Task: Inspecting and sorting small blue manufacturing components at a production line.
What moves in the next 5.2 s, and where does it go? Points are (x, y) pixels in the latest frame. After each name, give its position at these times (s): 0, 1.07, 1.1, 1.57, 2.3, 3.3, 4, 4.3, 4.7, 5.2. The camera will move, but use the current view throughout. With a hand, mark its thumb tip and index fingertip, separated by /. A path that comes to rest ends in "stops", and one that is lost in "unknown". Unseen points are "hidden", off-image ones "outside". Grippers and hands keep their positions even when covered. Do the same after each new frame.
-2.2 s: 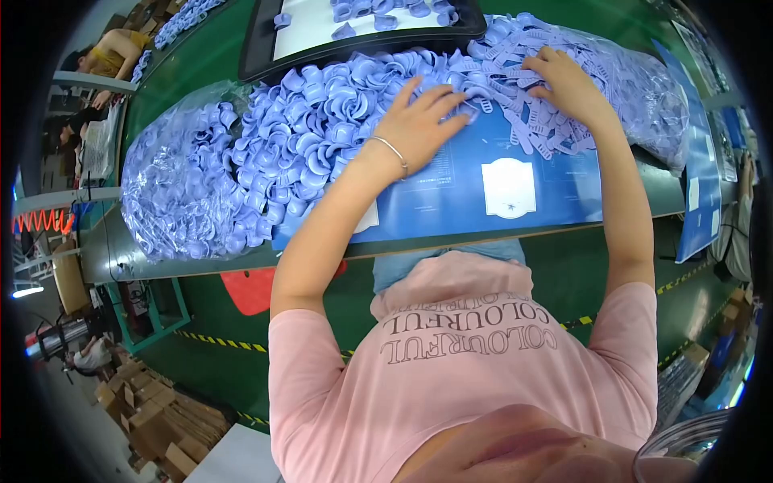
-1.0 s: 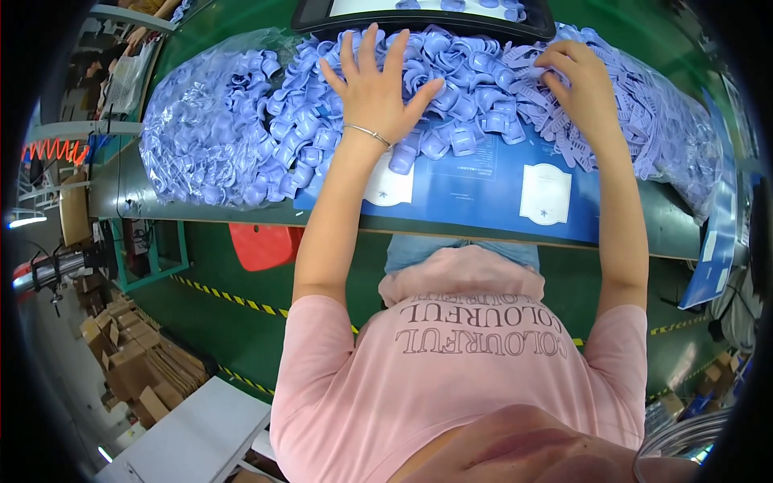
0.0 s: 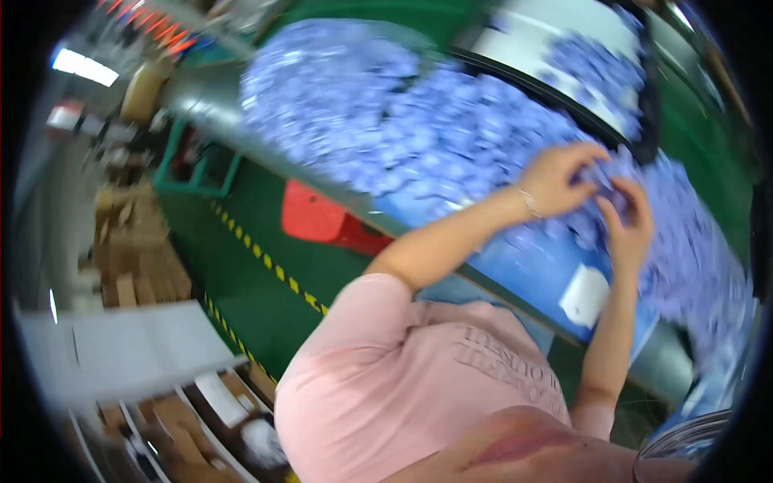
curved blue plastic shell: (588, 176) (590, 177) (590, 179) (591, 183) (570, 183) (583, 186) (595, 201) (586, 200) stops
slotted lavender strap: hidden (611, 212) (609, 211) (600, 196) (572, 188) (586, 191) (605, 190) (592, 200) (591, 195) (591, 192)
left hand: (589, 187)/(602, 161) (586, 184)/(587, 164) (586, 185)/(588, 165) (586, 192)/(592, 177) (565, 181)/(566, 178) (584, 188)/(586, 166) (574, 201)/(593, 179) (574, 204)/(587, 183) (576, 207)/(588, 185) (575, 200)/(583, 185)
right hand: (600, 197)/(611, 182) (614, 193)/(597, 192) (613, 194)/(594, 196) (606, 191)/(590, 202) (583, 194)/(580, 198) (579, 204)/(589, 198) (605, 191)/(609, 193) (599, 197)/(608, 198) stops

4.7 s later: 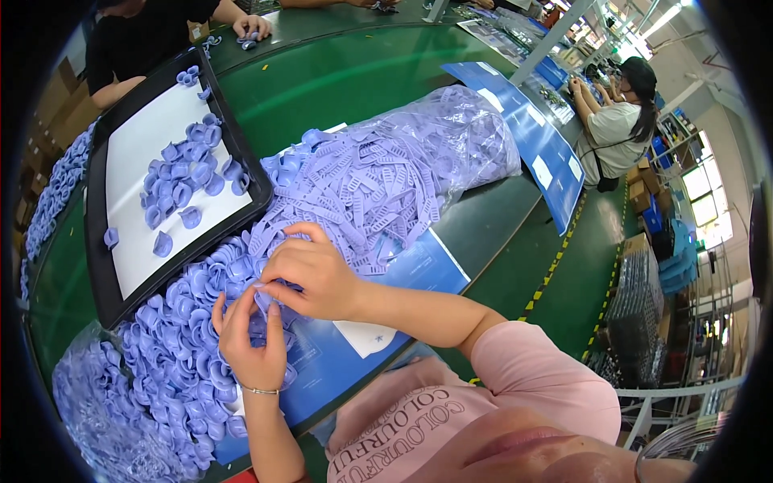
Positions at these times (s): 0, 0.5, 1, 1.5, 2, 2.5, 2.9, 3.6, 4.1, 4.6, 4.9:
curved blue plastic shell: (265, 299) (260, 300) (257, 299) (263, 298) (262, 284) (255, 286) (255, 283) (251, 286) stops
left hand: (270, 308)/(254, 285) (263, 306)/(254, 288) (258, 304)/(247, 289) (262, 306)/(253, 289) (270, 295)/(258, 274) (264, 296)/(249, 272) (264, 295)/(248, 272) (255, 291)/(241, 271) stops
right hand: (264, 289)/(271, 283) (262, 294)/(267, 283) (261, 301)/(254, 275) (265, 290)/(265, 276) (275, 284)/(266, 274) (272, 287)/(264, 283) (272, 287)/(263, 280) (271, 279)/(259, 267) (271, 290)/(266, 282) (272, 278)/(263, 268) (273, 284)/(266, 275)

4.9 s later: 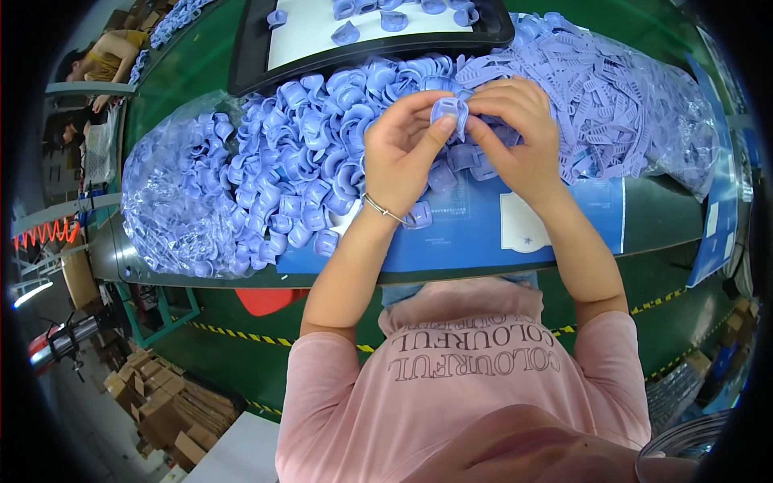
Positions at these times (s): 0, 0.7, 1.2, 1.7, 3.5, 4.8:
curved blue plastic shell: (448, 116) (462, 126) (459, 104) (447, 121) (461, 125) hidden
slotted lavender strap: (463, 116) (478, 129) (475, 108) (457, 124) (466, 121) hidden
left hand: (452, 120)/(447, 95) (466, 145)/(458, 104) (455, 136)/(465, 135) (440, 116)/(436, 80) (457, 135)/(449, 87) (449, 138)/(452, 123)
right hand: (471, 122)/(471, 108) (480, 113)/(476, 105) (477, 115)/(471, 99) (474, 131)/(473, 130) (477, 122)/(480, 115) (508, 92)/(509, 77)

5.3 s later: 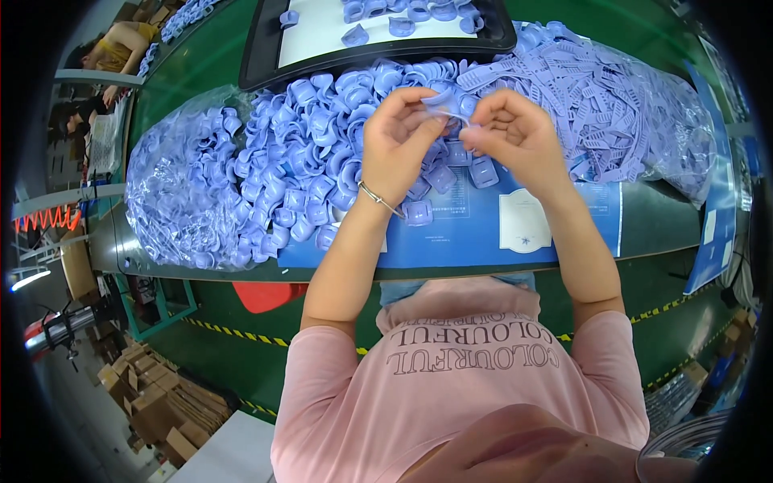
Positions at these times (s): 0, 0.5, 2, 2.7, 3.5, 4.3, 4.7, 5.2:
curved blue plastic shell: (437, 100) (449, 107) (462, 112) (463, 118) (465, 111) (477, 133) (460, 115) (455, 113)
slotted lavender strap: (457, 117) (466, 135) (461, 125) (466, 123) (468, 107) (480, 119) (464, 109) (460, 109)
left hand: (443, 119)/(438, 96) (449, 120)/(446, 104) (450, 123)/(456, 120) (454, 131)/(454, 124) (456, 132)/(455, 94) (471, 145)/(469, 121) (457, 130)/(455, 107) (456, 126)/(453, 101)
right hand: (471, 129)/(469, 115) (459, 133)/(464, 137) (469, 125)/(468, 132) (469, 120)/(472, 106) (477, 117)/(471, 107) (489, 103)/(492, 89) (474, 123)/(473, 111) (477, 121)/(472, 109)

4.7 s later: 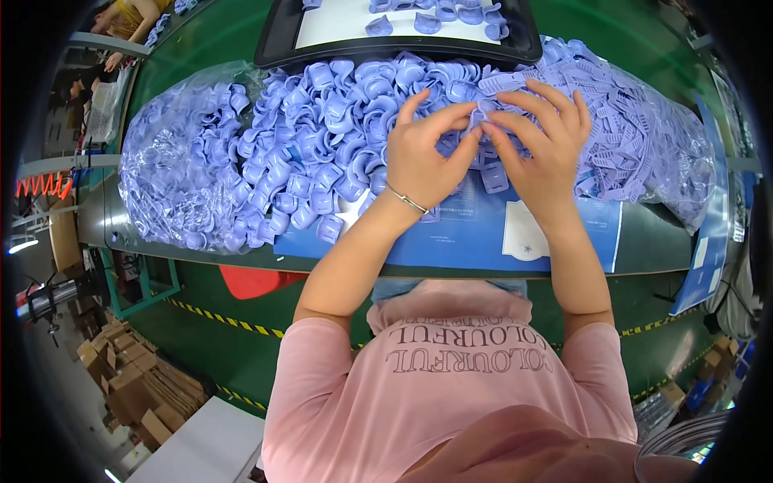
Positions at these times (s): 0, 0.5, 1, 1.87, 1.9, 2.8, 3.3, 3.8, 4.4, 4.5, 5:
curved blue plastic shell: (479, 118) (476, 117) (476, 117) (475, 111) (476, 112) (484, 135) (496, 120) (484, 124) (486, 130) (488, 130) (484, 121)
slotted lavender strap: (484, 114) (481, 113) (479, 113) (480, 110) (481, 111) (499, 140) (505, 113) (487, 114) (486, 118) stops
left hand: (475, 133)/(476, 110) (474, 129)/(475, 104) (474, 130)/(475, 101) (475, 127)/(469, 102) (475, 127)/(469, 102) (491, 145)/(494, 116) (475, 137)/(486, 117) (479, 129)/(436, 65) (479, 138)/(458, 73) (481, 142)/(458, 73) (474, 141)/(465, 75)
right hand: (492, 129)/(494, 116) (496, 127)/(494, 115) (495, 124)/(495, 114) (490, 130)/(493, 112) (489, 130)/(493, 113) (508, 119)/(504, 109) (506, 118)/(500, 106) (492, 132)/(491, 123) (494, 122)/(499, 117) stops

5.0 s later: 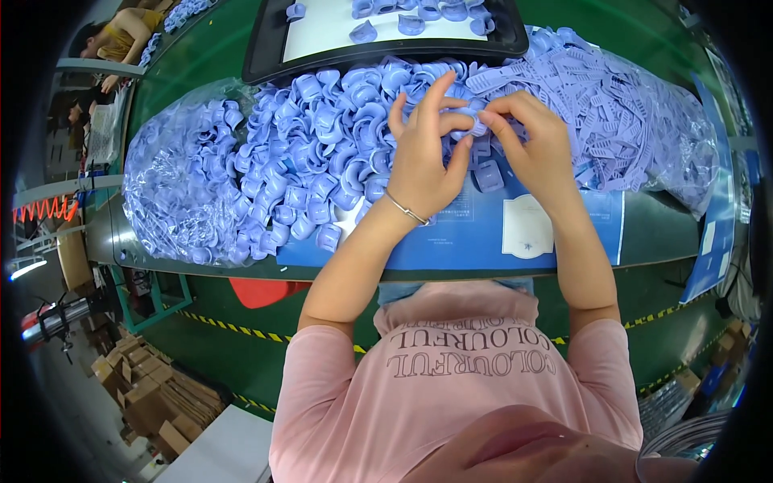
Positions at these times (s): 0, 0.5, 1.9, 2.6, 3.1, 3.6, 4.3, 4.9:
curved blue plastic shell: hidden hidden (462, 154) (469, 131) (458, 120) (451, 119) (459, 114) (464, 118)
slotted lavender strap: hidden hidden hidden (507, 114) (514, 93) (512, 110) (476, 115) (478, 120)
left hand: (466, 141)/(450, 75) (467, 137)/(461, 87) (459, 157)/(466, 142) (461, 136)/(466, 119) (465, 126)/(450, 111) (460, 125)/(449, 110) (463, 126)/(461, 105) (465, 130)/(464, 113)
right hand: (488, 118)/(491, 114) (487, 120)/(493, 117) (512, 103)/(514, 77) (508, 98)/(509, 85) (507, 106)/(516, 81) (518, 104)/(496, 87) (482, 120)/(473, 143) (484, 114)/(475, 138)

